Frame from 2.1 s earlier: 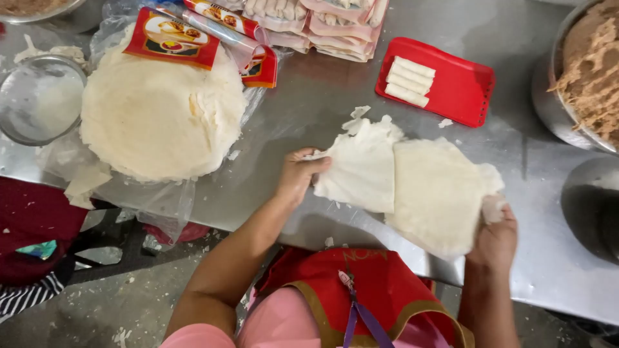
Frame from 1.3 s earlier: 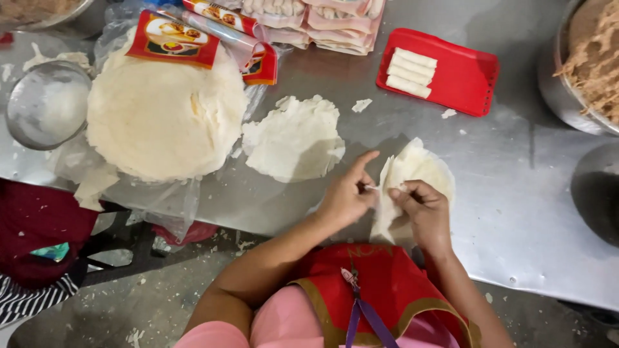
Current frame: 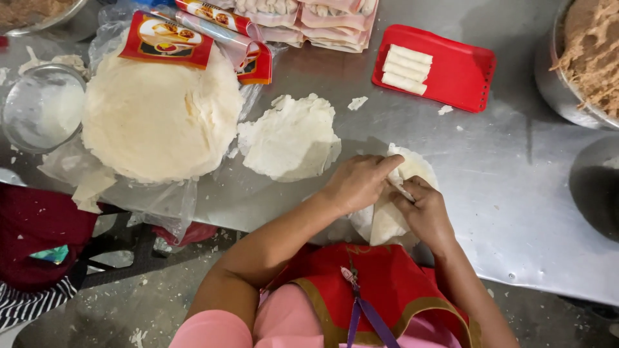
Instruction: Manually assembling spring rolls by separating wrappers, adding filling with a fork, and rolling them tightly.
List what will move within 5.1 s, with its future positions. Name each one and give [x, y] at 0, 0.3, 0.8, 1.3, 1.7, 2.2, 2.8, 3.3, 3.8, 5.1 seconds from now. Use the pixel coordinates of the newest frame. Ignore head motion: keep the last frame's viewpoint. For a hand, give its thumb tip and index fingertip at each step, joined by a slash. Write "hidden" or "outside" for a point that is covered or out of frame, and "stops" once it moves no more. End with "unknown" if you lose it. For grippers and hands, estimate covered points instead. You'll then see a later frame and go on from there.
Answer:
round spring roll wrapper: hidden hidden hidden [413, 178] [433, 182] [494, 197] [505, 192] stops
round spring roll wrapper: [395, 195] [403, 190] [392, 157] [389, 175] [358, 175] [356, 173] [370, 160] [372, 156] [364, 148] [374, 172]
left hand: [384, 180]/[401, 156] [386, 179]/[391, 150] [378, 151]/[376, 139] [376, 174]/[379, 164] [331, 166]/[334, 154] [329, 158]/[325, 138] [346, 194]/[337, 151] [342, 179]/[338, 163] [363, 207]/[345, 150] [332, 176]/[335, 158]
right hand: [394, 195]/[392, 197] [417, 183]/[410, 181] [443, 201]/[474, 196] [416, 166]/[411, 165] [461, 171]/[458, 169] [536, 212]/[528, 203] [352, 201]/[359, 182] [356, 197]/[362, 186] [346, 191]/[354, 186] [384, 178]/[381, 164]

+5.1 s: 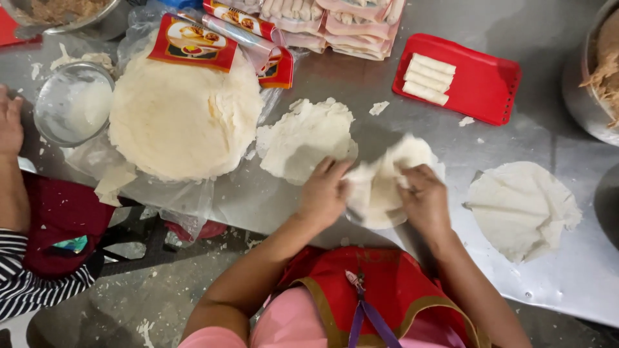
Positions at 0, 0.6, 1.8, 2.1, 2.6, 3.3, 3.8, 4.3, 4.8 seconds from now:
round spring roll wrapper: hidden hidden [413, 219] [470, 205] [519, 212] stops
round spring roll wrapper: [391, 181] [394, 185] [405, 214] [390, 164] [444, 163] [392, 170] [404, 168] stops
left hand: [348, 182]/[352, 164] [358, 160]/[355, 164] [386, 191]/[382, 188] [345, 152]/[334, 160] [422, 170]/[425, 179] [355, 199]/[358, 174] [371, 216]/[364, 165] [349, 192]/[352, 157] [373, 184]/[379, 177]
right hand: [400, 186]/[398, 173] [429, 170]/[431, 175] [446, 208]/[441, 177] [512, 209]/[509, 199] [431, 180]/[449, 145] [391, 218]/[393, 206] [372, 207]/[374, 195] [409, 189]/[410, 187] [398, 192]/[399, 188]

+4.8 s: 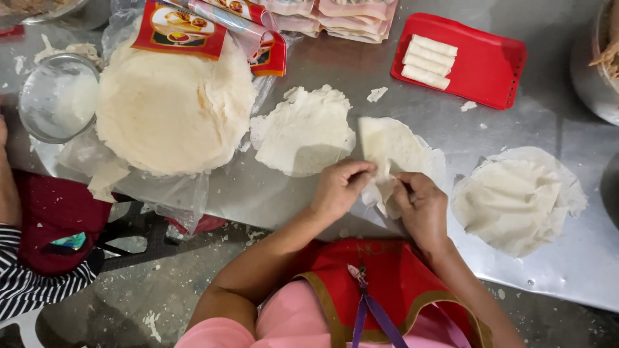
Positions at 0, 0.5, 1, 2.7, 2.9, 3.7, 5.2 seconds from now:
ragged-edged spring roll wrapper: [303, 130] [303, 130] [303, 130] [303, 130] [303, 130] [307, 135] [395, 147]
round spring roll wrapper: [400, 160] [406, 162] [401, 169] [417, 177] [517, 206] [538, 199] [538, 199]
left hand: [370, 175]/[377, 168] [381, 169]/[385, 173] [379, 158]/[387, 167] [392, 197]/[398, 162] [346, 185]/[346, 161] [347, 144]/[342, 144] [359, 162]/[360, 167]
right hand: [396, 182]/[397, 178] [384, 188]/[396, 173] [400, 177]/[396, 174] [494, 199]/[478, 177] [573, 196]/[590, 188] [381, 182]/[379, 165] [369, 172]/[376, 153]

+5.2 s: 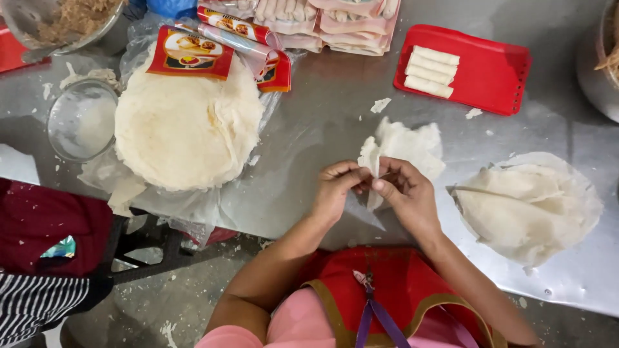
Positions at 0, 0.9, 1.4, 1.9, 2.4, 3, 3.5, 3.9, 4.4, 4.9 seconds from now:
ragged-edged spring roll wrapper: [399, 157] [396, 169] [417, 176] [447, 183] [488, 191] [495, 195] [602, 135] [406, 163] [412, 177] [411, 173]
torn wrapper piece: hidden hidden [359, 169] [313, 149] [302, 112] stops
red plastic tray with spring rolls: [462, 70] [462, 70] [462, 70] [462, 70] [462, 70] [464, 55] stops
left hand: [367, 171]/[367, 176] [376, 184]/[371, 172] [346, 172]/[347, 164] [281, 142]/[282, 132] [377, 142]/[371, 106] [474, 144]/[488, 115] [331, 267]/[340, 259] [373, 225]/[387, 197] [384, 210]/[412, 196] [381, 148]/[381, 118]
right hand: [376, 181]/[383, 162] [404, 185]/[411, 176] [440, 170]/[442, 166] [488, 171]/[475, 179] [532, 189]/[523, 202] [535, 198]/[524, 200] [559, 166]/[553, 161] [398, 217]/[401, 193] [447, 201]/[447, 183] [419, 204]/[425, 176]

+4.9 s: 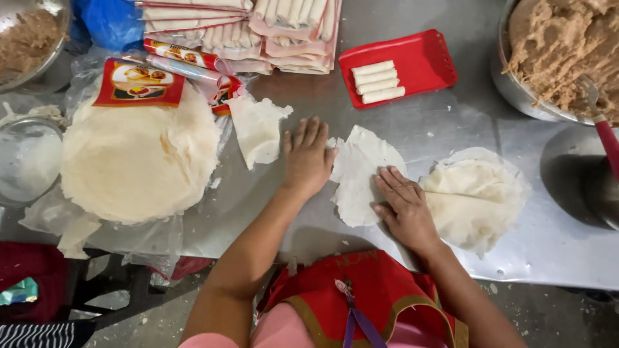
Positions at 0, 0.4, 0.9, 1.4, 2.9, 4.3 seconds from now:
red-handled fork: [600, 120] [601, 119] outside [562, 143] [391, 205] [500, 143]
left hand: [336, 156]/[332, 128] [352, 217]/[361, 210] [346, 217]/[355, 218] [342, 217]/[355, 218] [330, 218]/[344, 222] [353, 218]/[356, 212]
right hand: [376, 205]/[378, 177] [598, 150]/outside outside [577, 173]/[581, 155] [431, 231]/[409, 212] [525, 176]/[522, 181]

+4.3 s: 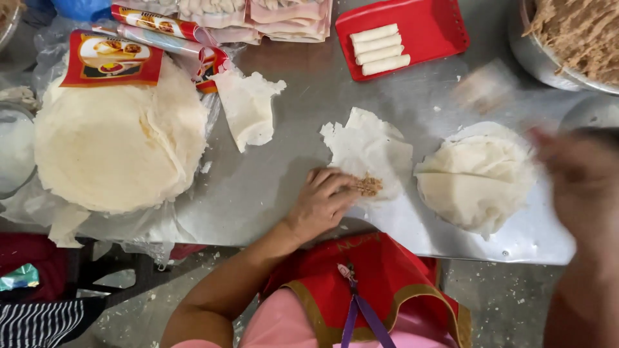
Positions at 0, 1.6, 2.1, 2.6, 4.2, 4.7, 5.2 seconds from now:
ragged-edged spring roll wrapper: [368, 157] [371, 149] [370, 146] [369, 143] [372, 146] [371, 164] [377, 171]
red-handled fork: [517, 116] outside outside stops
left hand: [354, 200]/[357, 194] [365, 181]/[366, 179] [368, 167]/[365, 172] [374, 170]/[385, 146] [363, 178]/[371, 161] [362, 189]/[370, 184] [363, 192]/[370, 191]
right hand: [542, 152]/[539, 157] outside [388, 185]/[389, 178] [386, 182]/[389, 164] [374, 183]/[375, 165] unknown

